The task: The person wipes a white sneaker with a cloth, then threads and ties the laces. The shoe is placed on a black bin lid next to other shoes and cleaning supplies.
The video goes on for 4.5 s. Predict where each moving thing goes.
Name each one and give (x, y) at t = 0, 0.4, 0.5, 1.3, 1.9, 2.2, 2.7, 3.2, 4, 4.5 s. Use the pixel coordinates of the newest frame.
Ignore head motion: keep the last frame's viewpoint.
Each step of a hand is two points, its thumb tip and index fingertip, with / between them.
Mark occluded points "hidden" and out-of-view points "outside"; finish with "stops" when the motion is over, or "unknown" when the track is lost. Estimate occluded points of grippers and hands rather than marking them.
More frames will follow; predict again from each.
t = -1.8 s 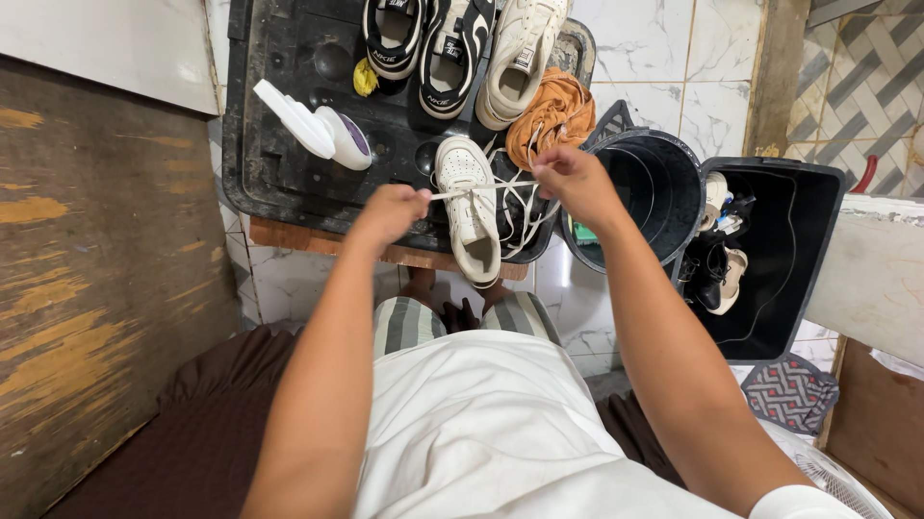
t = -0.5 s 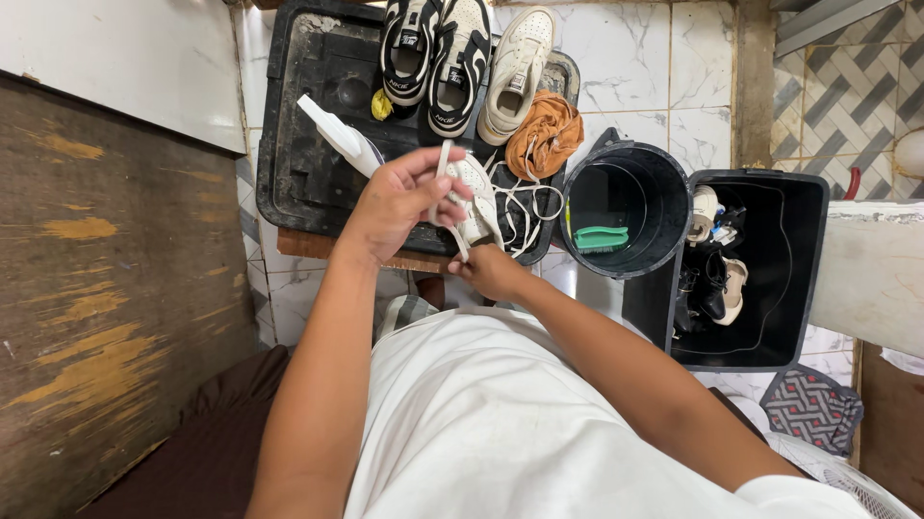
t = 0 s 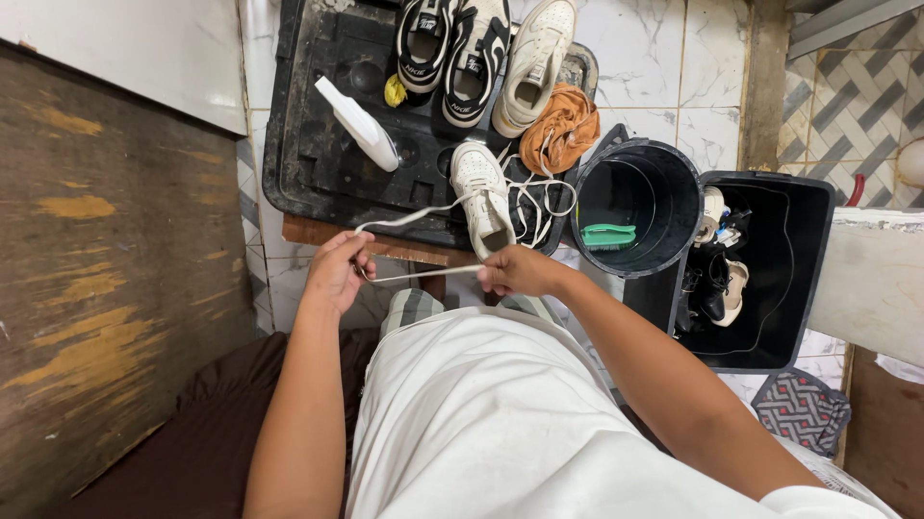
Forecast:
white sneaker: (482, 199) (479, 190) (479, 191) (493, 222) (476, 189) (477, 193) (479, 192) (479, 192) (481, 205) (505, 244)
white shoelace: (397, 238) (405, 254) (404, 255) (572, 153) (491, 193) (473, 177) (475, 184) (475, 184) (478, 191) (534, 218)
left hand: (363, 234)/(370, 238) (369, 270)/(371, 264) (372, 271)/(374, 264) (573, 96)/(588, 61) (477, 222)/(476, 223) (455, 198)/(456, 198) (464, 193)/(462, 198) (468, 196)/(466, 198) (472, 223)/(465, 197) (462, 227)/(459, 206)
right hand: (478, 276)/(490, 291) (469, 251)/(482, 266) (468, 248)/(479, 266) (532, 208)/(524, 212) (485, 224)/(493, 224) (489, 205)/(482, 195) (480, 197)/(476, 185) (479, 199)/(475, 184) (490, 199)/(495, 201) (601, 233)/(601, 237)

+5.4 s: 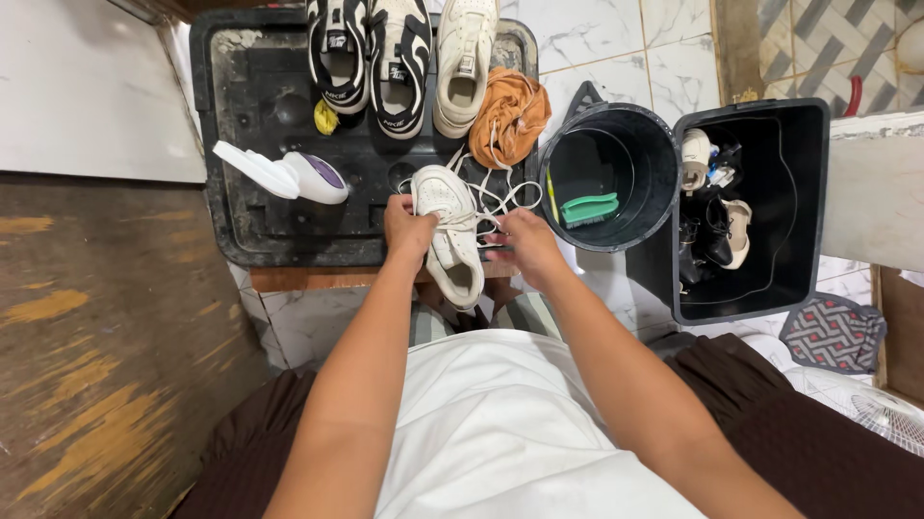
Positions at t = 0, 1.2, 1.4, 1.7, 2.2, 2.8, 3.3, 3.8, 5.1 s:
white sneaker: (449, 234) (450, 226) (457, 232) (431, 256) (448, 249) (446, 248) (443, 240) (440, 237) (436, 233)
white shoelace: (469, 221) (453, 200) (470, 195) (443, 223) (474, 224) (490, 247) (445, 234) (430, 227) (451, 228)
left hand: (435, 214)/(417, 202) (446, 153)/(448, 142) (460, 184)/(477, 170) (471, 181)/(492, 154) (432, 229)/(422, 188) (427, 246)/(416, 242) (419, 238)/(414, 242) (416, 233)/(418, 235) (416, 241)/(403, 235)
right hand: (505, 223)/(501, 226) (478, 278)/(473, 261) (473, 273)/(476, 262) (461, 288)/(456, 273) (517, 230)/(520, 231) (577, 246)/(584, 253) (491, 262)/(492, 246) (440, 245)/(442, 234) (490, 225)/(482, 231)

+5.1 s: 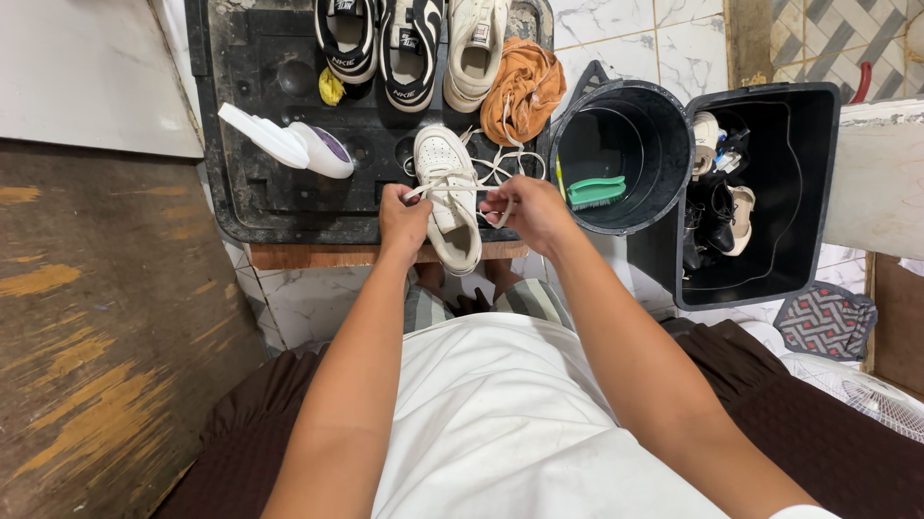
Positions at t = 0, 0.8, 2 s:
white shoelace: (465, 187) (499, 195) (453, 192)
left hand: (427, 203)/(414, 196) (416, 204)/(413, 183) (423, 206)/(430, 176)
right hand: (506, 185)/(497, 192) (576, 196)/(568, 200) (462, 186)/(468, 175)

